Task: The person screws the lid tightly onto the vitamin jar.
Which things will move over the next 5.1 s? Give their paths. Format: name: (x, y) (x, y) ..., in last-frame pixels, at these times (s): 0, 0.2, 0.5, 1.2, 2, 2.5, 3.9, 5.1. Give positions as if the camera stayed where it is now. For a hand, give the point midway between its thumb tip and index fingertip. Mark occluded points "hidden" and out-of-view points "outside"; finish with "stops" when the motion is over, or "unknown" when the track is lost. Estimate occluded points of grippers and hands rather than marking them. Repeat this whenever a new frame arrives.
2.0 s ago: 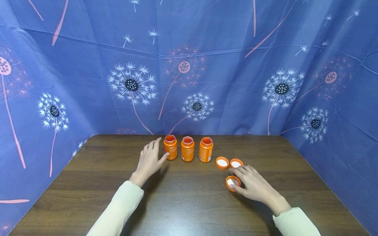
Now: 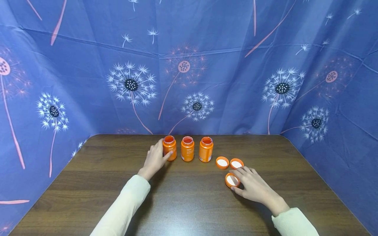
orange vitamin jar: (169, 149) (169, 149) (170, 151) (170, 157) (173, 162) (176, 166) (181, 169) (183, 171)
orange jar lid: (232, 180) (232, 179) (231, 176) (229, 171) (224, 167) (218, 164) (200, 159) (196, 158)
left hand: (170, 147) (170, 147) (171, 149) (172, 155) (175, 162) (178, 165) (183, 170) (186, 172)
right hand: (235, 181) (234, 179) (234, 177) (233, 172) (227, 168) (221, 165) (202, 160) (199, 159)

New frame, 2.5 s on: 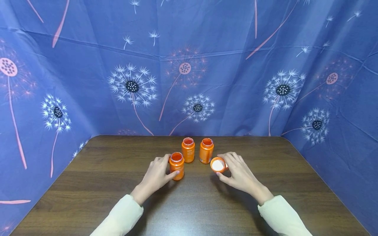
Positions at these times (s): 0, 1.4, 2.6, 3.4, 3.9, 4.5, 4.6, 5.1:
orange vitamin jar: (177, 167) (181, 170) (184, 171) stops
orange jar lid: (218, 165) (200, 160) (196, 159) (194, 158) (190, 158) (187, 159) stops
left hand: (179, 166) (183, 170) (186, 173) stops
right hand: (221, 166) (202, 161) (199, 160) (196, 159) (193, 159) (190, 161) stops

